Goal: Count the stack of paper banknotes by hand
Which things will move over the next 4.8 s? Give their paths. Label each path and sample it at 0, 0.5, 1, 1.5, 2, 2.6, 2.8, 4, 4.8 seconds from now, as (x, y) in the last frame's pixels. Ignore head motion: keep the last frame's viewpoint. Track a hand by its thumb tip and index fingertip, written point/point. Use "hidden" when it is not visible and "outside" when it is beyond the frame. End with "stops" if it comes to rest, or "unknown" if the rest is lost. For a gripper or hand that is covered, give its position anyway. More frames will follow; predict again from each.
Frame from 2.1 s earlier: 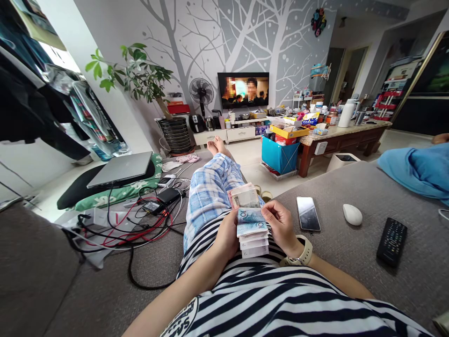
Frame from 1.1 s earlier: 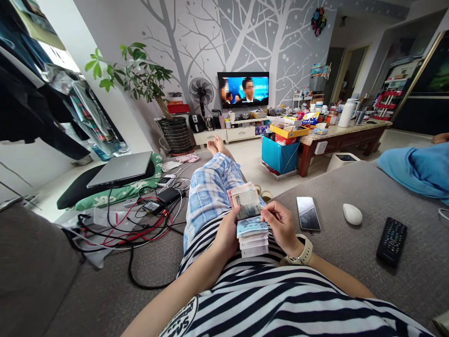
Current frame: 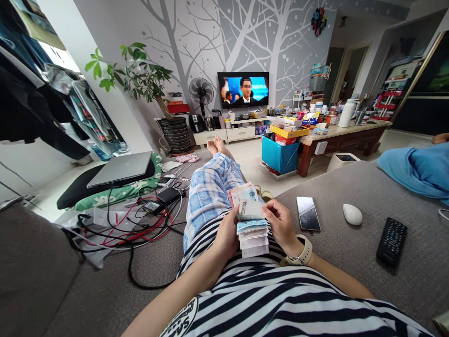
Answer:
left hand: (244, 206)/(251, 202) (245, 208)/(250, 205) (245, 207)/(251, 204) (245, 208)/(250, 203) (242, 206)/(251, 201) (250, 212)/(247, 214) (248, 210)/(249, 211) (245, 205)/(251, 204) (245, 207)/(252, 204)

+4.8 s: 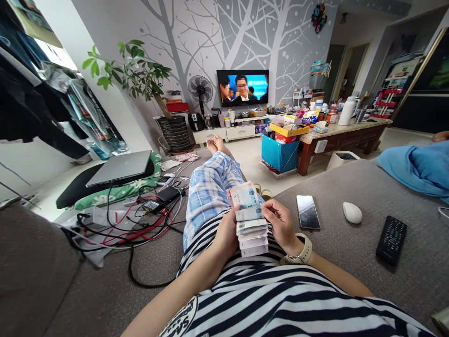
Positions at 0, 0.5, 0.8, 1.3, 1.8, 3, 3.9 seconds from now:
left hand: (244, 206)/(251, 203) (245, 207)/(249, 210) (249, 210)/(246, 217) (242, 205)/(250, 205) (245, 208)/(251, 205) (249, 210)/(245, 218) (243, 205)/(248, 205)

